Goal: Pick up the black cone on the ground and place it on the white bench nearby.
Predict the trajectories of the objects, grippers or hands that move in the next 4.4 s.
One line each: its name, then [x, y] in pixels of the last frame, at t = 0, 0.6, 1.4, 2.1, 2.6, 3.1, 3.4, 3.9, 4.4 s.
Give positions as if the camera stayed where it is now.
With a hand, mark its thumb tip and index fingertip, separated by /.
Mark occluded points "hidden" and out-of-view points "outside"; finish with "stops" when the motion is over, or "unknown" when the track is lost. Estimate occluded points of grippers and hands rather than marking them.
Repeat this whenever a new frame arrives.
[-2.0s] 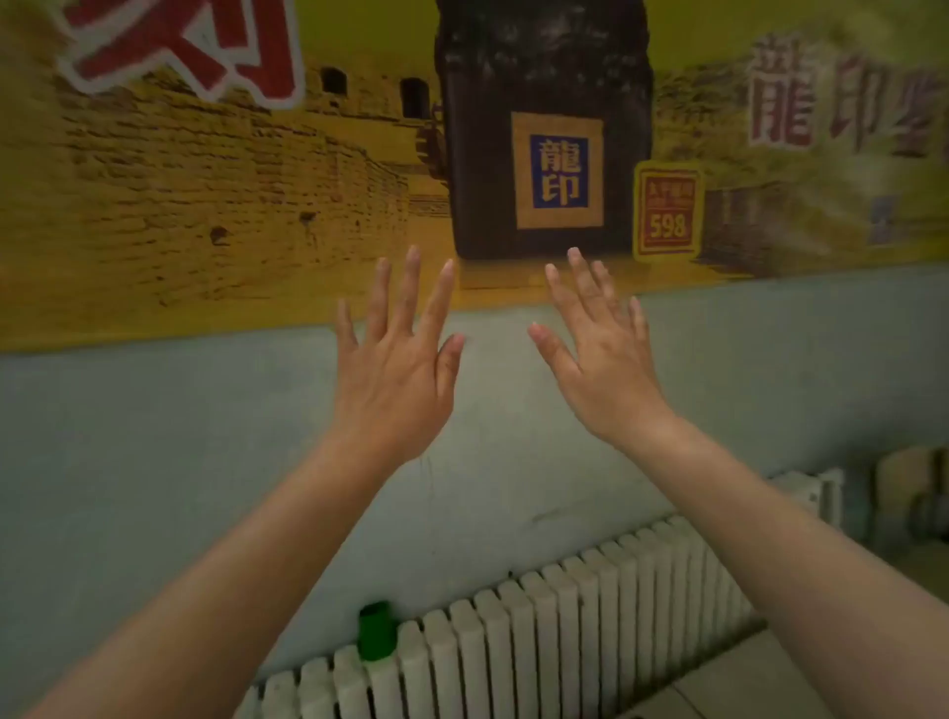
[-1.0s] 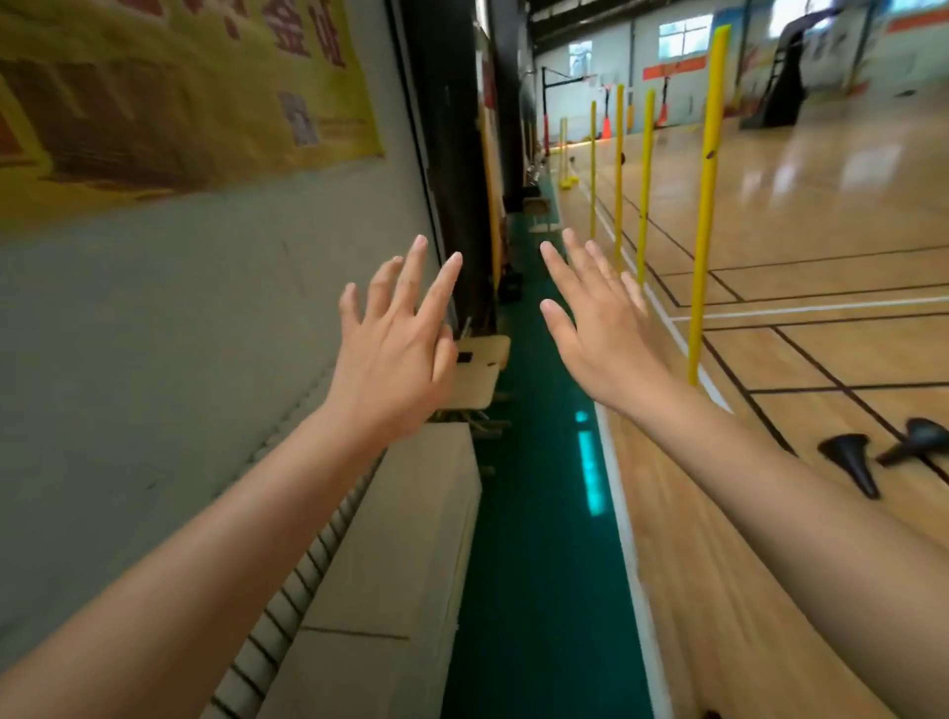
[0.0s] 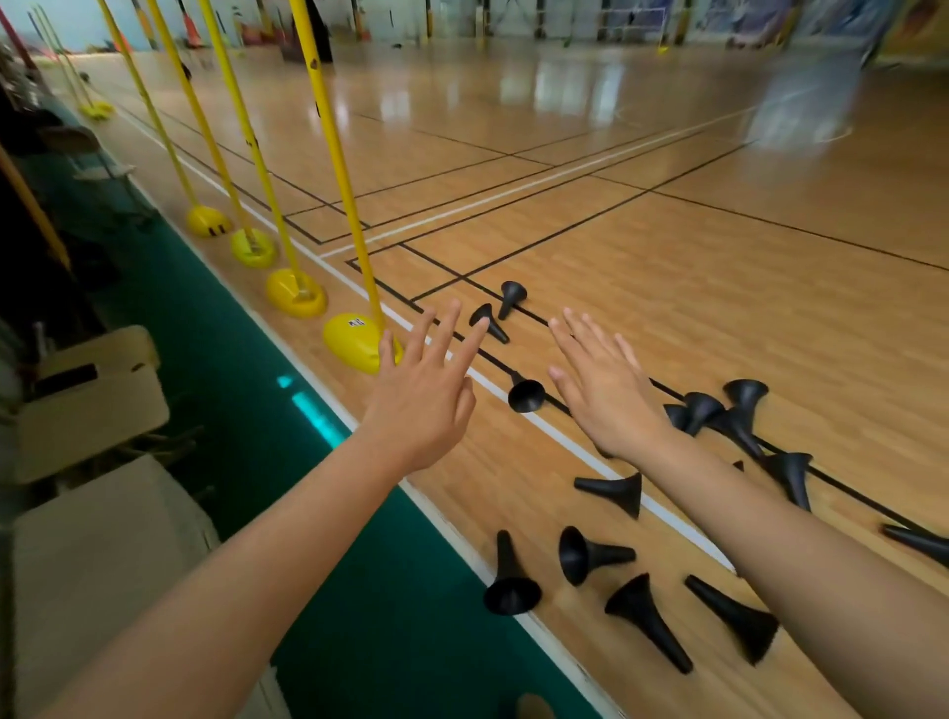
left hand: [467, 377]/[479, 315] [500, 317]/[502, 277] [516, 322]/[530, 294] [555, 318]/[577, 292] [602, 353]/[628, 332] [552, 379]/[583, 374] [524, 398]/[542, 396] [525, 473]/[535, 473] [499, 527]/[501, 522]
right hand: [554, 364]/[555, 314] [552, 326]/[559, 288] [556, 323]/[564, 300] [582, 362]/[613, 327] [617, 403]/[649, 369] [571, 434]/[599, 427] [547, 476]/[574, 476] [525, 550]/[541, 565] [524, 594]/[512, 596]

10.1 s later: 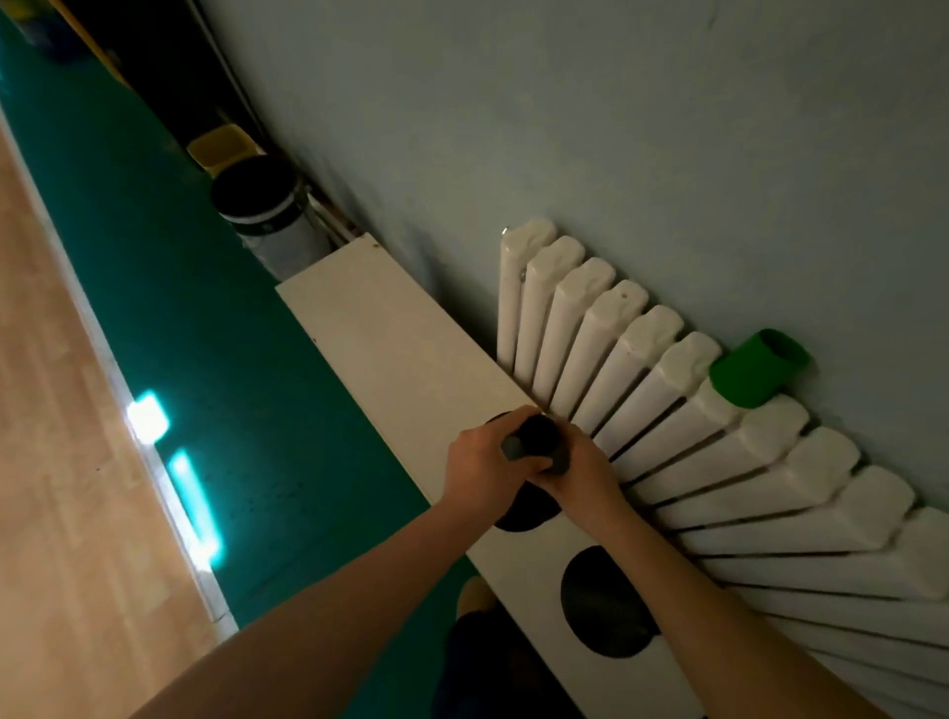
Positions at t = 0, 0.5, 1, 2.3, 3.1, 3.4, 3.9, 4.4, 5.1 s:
black cone: [537, 449] [527, 467] [519, 474] [504, 589] stops
left hand: [546, 460]/[541, 410] [534, 463]/[532, 424] [520, 467]/[524, 450] [166, 654]/[182, 651] outside unknown
right hand: [521, 465]/[529, 430] [514, 470]/[524, 444] [515, 489]/[522, 454] [262, 553]/[228, 550] outside outside outside outside outside

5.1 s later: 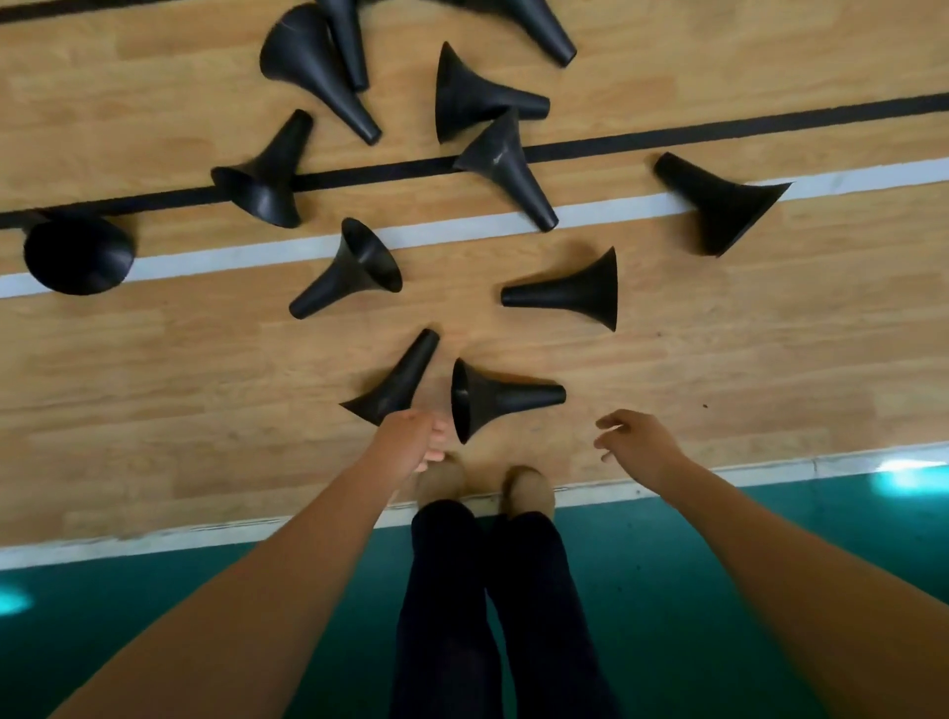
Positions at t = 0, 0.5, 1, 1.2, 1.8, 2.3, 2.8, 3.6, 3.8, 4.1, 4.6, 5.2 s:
black cone: [494, 399] [494, 399] [497, 399] [494, 393] [537, 287] hidden hidden hidden hidden hidden hidden outside
left hand: [435, 425]/[448, 433] [465, 386]/[463, 389] [482, 380]/[475, 388] [473, 373]/[470, 382] [463, 208]/[448, 241] unknown
right hand: [606, 441]/[596, 429] [575, 407]/[579, 389] [558, 396]/[568, 391] [556, 390]/[569, 382] [747, 224]/[750, 217] unknown

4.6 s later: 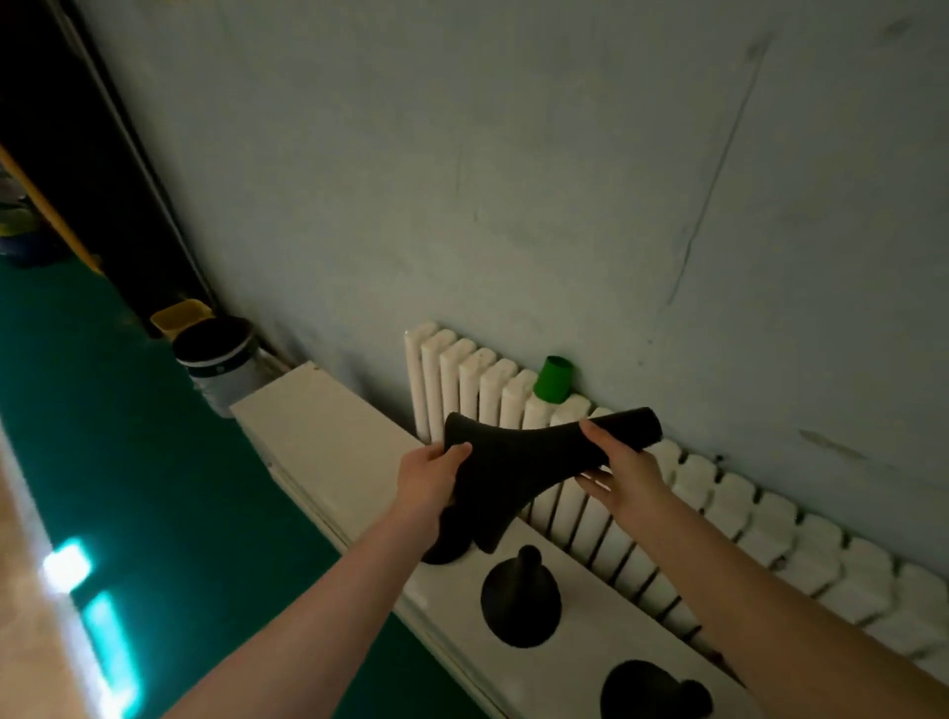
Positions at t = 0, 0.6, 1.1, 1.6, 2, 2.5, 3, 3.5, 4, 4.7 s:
black cone: [526, 463] [533, 512] [527, 568] [527, 586] [529, 587] [525, 592] [525, 592] hidden hidden hidden
left hand: [464, 444]/[464, 447] [504, 429]/[499, 427] [521, 498]/[525, 496] [526, 546]/[533, 538] [522, 548]/[529, 541] [502, 503]/[501, 509] [383, 457]/[388, 462] outside unknown
right hand: [580, 427]/[594, 433] [524, 464]/[570, 444] [515, 548]/[529, 522] [522, 581]/[524, 552] [523, 588]/[525, 557] [543, 535]/[526, 511] [427, 443]/[419, 443] outside unknown

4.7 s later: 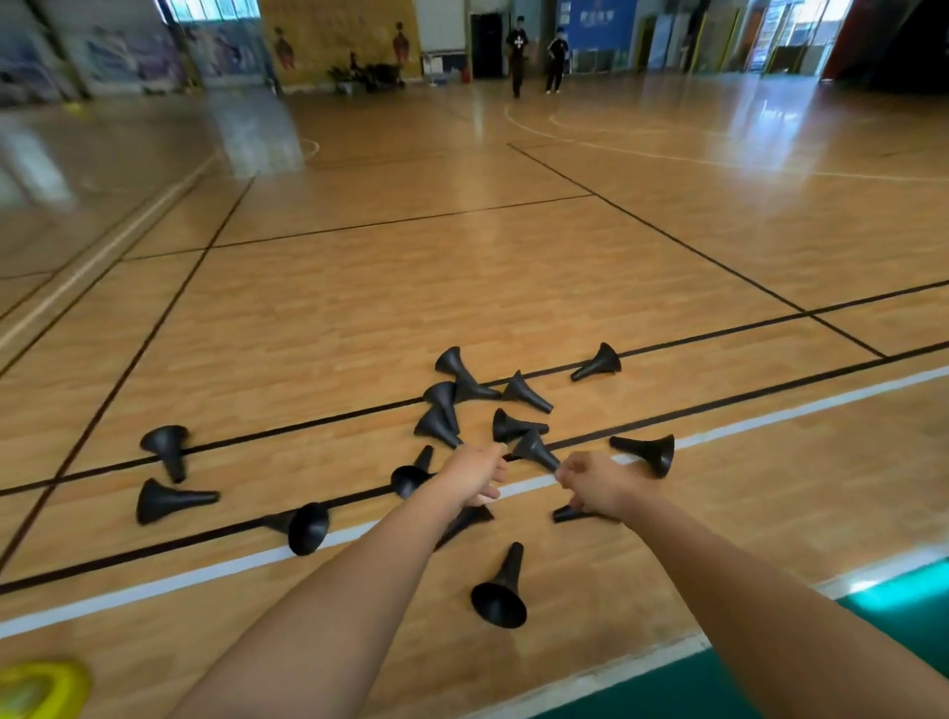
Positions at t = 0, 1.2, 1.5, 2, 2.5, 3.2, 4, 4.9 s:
black cone: [501, 593] [501, 593] [501, 593] [501, 593] [501, 593] [508, 597] [446, 432] [608, 289]
left hand: [500, 446]/[509, 467] [500, 434]/[510, 446] [472, 439]/[479, 451] [461, 487]/[472, 487] [476, 559]/[485, 560] [480, 592]/[479, 597] [412, 422]/[411, 420] [575, 269]/[579, 269]
right hand: [559, 469]/[556, 475] [566, 437]/[562, 445] [531, 443]/[529, 452] [525, 496]/[525, 498] [538, 549]/[534, 553] [514, 547]/[523, 549] [485, 392]/[490, 400] [662, 239]/[685, 263]

